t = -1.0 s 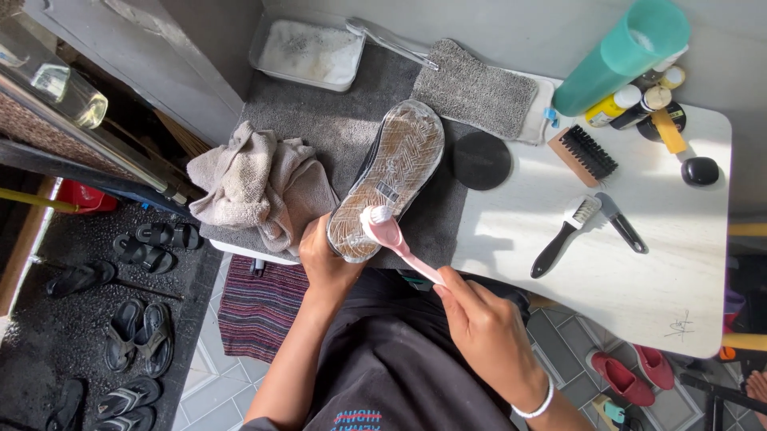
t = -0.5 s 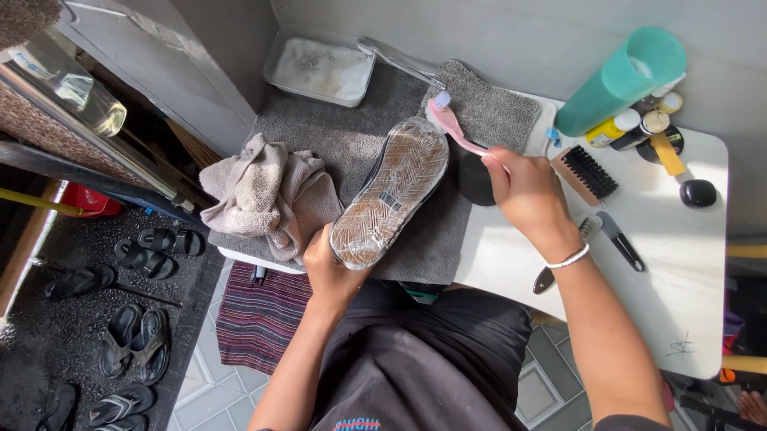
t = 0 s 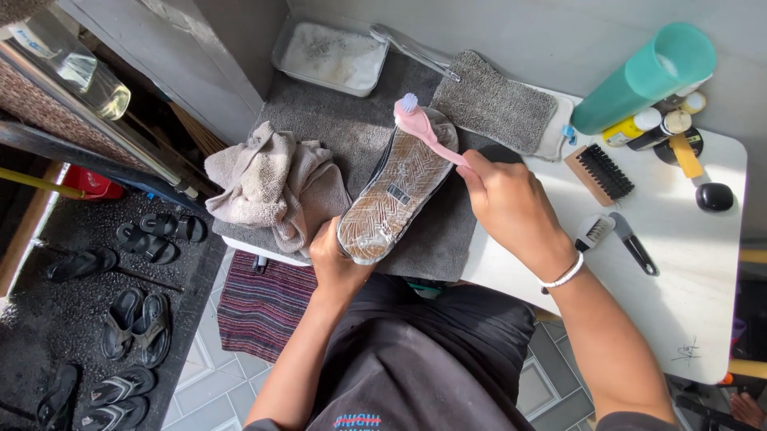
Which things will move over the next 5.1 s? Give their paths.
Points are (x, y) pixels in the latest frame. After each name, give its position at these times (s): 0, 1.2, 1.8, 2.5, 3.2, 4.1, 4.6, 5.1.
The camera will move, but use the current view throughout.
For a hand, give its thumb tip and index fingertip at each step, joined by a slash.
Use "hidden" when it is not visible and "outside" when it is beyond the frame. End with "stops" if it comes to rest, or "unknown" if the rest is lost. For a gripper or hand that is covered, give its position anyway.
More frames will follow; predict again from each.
black sneaker with brown sole: (397, 188) (415, 176) (448, 173) (409, 186) (392, 180) (396, 183) stops
pink double-sided scrub brush: (433, 140) (462, 214) (487, 253) (451, 120) (409, 80) (403, 52) (468, 54) (759, 30)
left hand: (378, 231)/(356, 231) (410, 226)/(369, 182) (449, 230)/(403, 175) (398, 240)/(363, 204) (388, 223)/(357, 218) (391, 237)/(349, 202) (392, 237)/(351, 206) (394, 233)/(352, 217)
right hand: (465, 160)/(471, 176) (480, 263)/(477, 245) (497, 320)/(490, 290) (494, 159)/(482, 145) (434, 104)/(435, 100) (438, 68)/(429, 72) (510, 81)/(513, 50) outside

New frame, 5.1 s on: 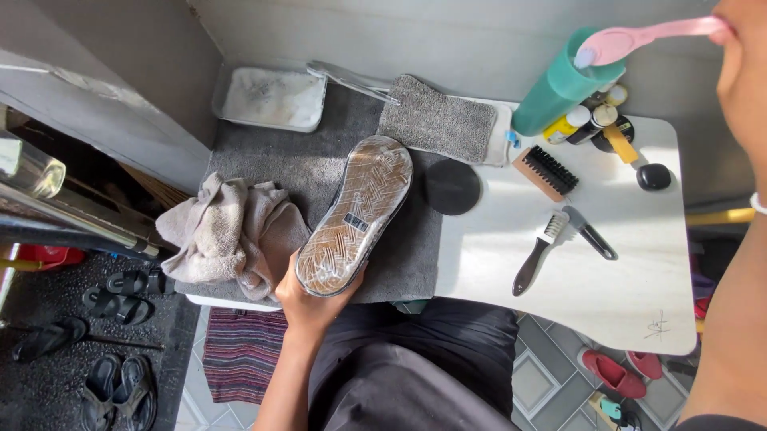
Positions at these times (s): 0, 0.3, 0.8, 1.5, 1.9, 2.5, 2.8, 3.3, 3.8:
pink double-sided scrub brush: (653, 32) (625, 34) (582, 37) stops
clear gray toothbrush: (354, 84) (354, 84) (352, 83) (420, 149) (411, 179) (416, 192) (420, 187) (422, 189) (422, 194)
left hand: (361, 264)/(316, 255) (359, 267)/(314, 246) (359, 271)/(300, 234) (341, 260)/(307, 234) (354, 263)/(312, 246) (353, 267)/(314, 251) stops
right hand: (729, 24)/(717, 24) (577, 49)/(552, 27) (366, 102)/(368, 87) (437, 163)/(430, 157) (425, 186)/(414, 183) (432, 197)/(426, 201) (437, 197)/(430, 197) stops

